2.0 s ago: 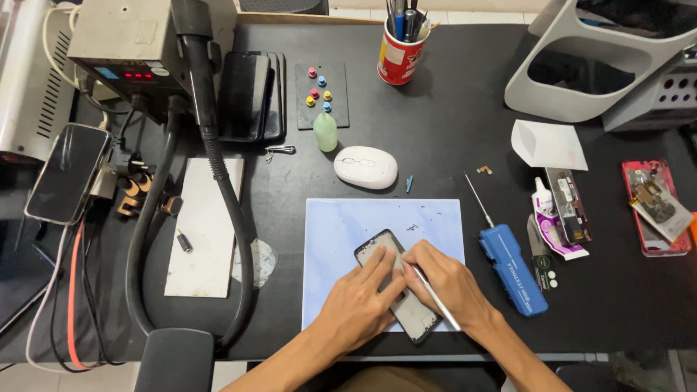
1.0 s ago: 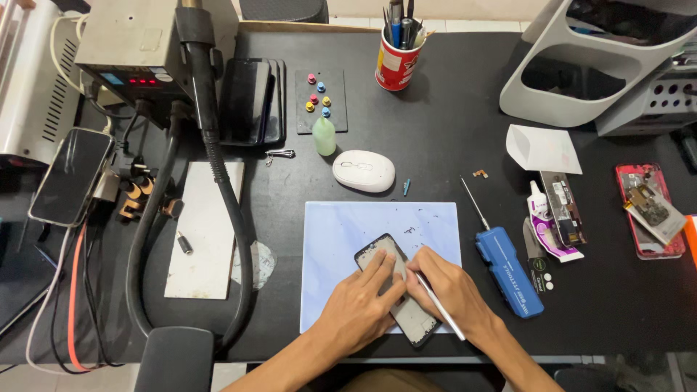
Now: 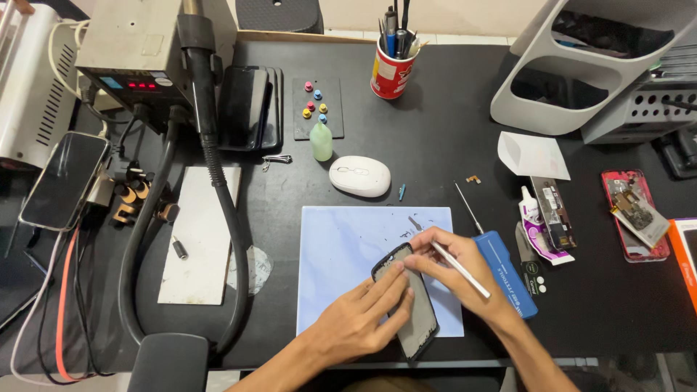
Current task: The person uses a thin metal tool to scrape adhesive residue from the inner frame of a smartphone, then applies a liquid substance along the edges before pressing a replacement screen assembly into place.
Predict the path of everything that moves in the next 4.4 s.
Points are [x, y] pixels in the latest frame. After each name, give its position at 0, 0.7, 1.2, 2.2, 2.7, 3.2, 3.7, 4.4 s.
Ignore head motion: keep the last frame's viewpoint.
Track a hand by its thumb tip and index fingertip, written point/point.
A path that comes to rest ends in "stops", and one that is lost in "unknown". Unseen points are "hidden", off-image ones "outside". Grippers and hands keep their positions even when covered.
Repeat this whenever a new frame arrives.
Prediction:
smartphone frame with gray inner plate: [407, 303] [401, 294] [403, 299] [402, 306] [410, 308] [409, 310] [409, 312] [413, 318]
thin silver scraping knife: [450, 258] [423, 264] [432, 262] [450, 252] [447, 269] [425, 267] [438, 258] [451, 251]
left hand: [392, 305]/[405, 289] [391, 305]/[397, 280] [399, 309]/[399, 283] [401, 315]/[396, 285] [405, 318]/[407, 294] [406, 318]/[407, 292] [409, 324]/[408, 297] [411, 332]/[410, 300]
right hand: [409, 262]/[408, 253] [403, 248]/[411, 246] [406, 248]/[414, 243] [419, 233]/[421, 229] [411, 254]/[414, 250] [408, 258]/[418, 253] [413, 251]/[419, 247] [421, 238]/[418, 252]

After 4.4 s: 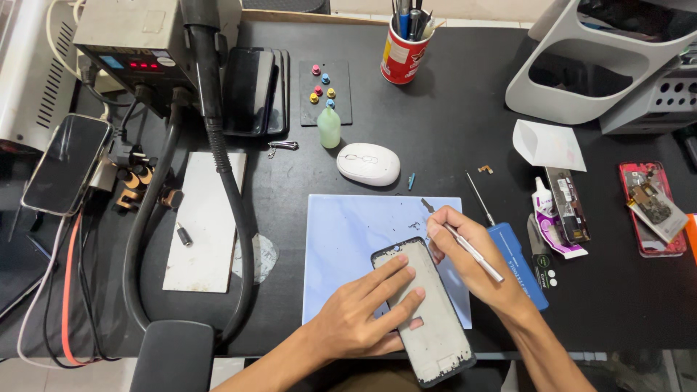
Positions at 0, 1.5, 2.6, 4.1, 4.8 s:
smartphone frame with gray inner plate: [423, 310] [420, 325] [415, 308] [408, 299] [399, 295]
thin silver scraping knife: [463, 242] [479, 252] [484, 262] [443, 297] [449, 285]
left hand: [419, 323]/[420, 292] [415, 337]/[417, 299] [409, 319]/[424, 277] [388, 318]/[414, 270] [372, 305]/[410, 271]
right hand: [432, 228]/[427, 242] [437, 246]/[428, 253] [461, 235]/[446, 224] [420, 274]/[428, 268] [423, 271]/[434, 266]

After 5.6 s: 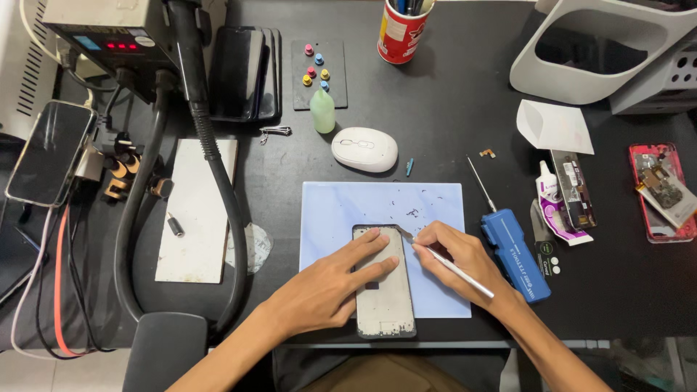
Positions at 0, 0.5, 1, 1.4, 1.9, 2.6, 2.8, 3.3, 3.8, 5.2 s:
smartphone frame with gray inner plate: [383, 281] [387, 285] [398, 288] [401, 276] [371, 289] [398, 275] [402, 274] stops
thin silver scraping knife: [445, 262] [449, 260] [460, 253] [469, 249] [446, 260] [449, 260] [447, 258] [447, 259] stops
left hand: [351, 290]/[396, 258] [356, 298]/[398, 262] [389, 297]/[417, 269] [367, 256]/[396, 235] [384, 276]/[400, 238] [408, 295]/[405, 235] [415, 295]/[408, 231] [413, 293]/[408, 234] [412, 299]/[407, 236] [412, 304]/[408, 236]
right hand: [417, 252]/[422, 245] [420, 246]/[422, 242] [426, 242]/[413, 237] [432, 237]/[426, 232] [404, 247]/[401, 240] [415, 242]/[416, 239] [410, 242]/[417, 239] [408, 242]/[419, 242] [407, 244]/[420, 242] [410, 248]/[425, 247]

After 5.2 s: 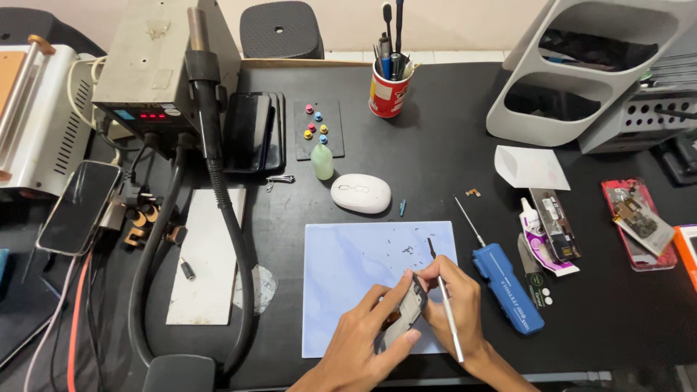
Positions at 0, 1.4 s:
smartphone frame with gray inner plate: [404, 313] [375, 321]
thin silver scraping knife: [444, 298] [465, 276]
left hand: [413, 337]/[406, 273] [361, 278]/[409, 302]
right hand: [410, 284]/[423, 283] [434, 270]/[440, 275]

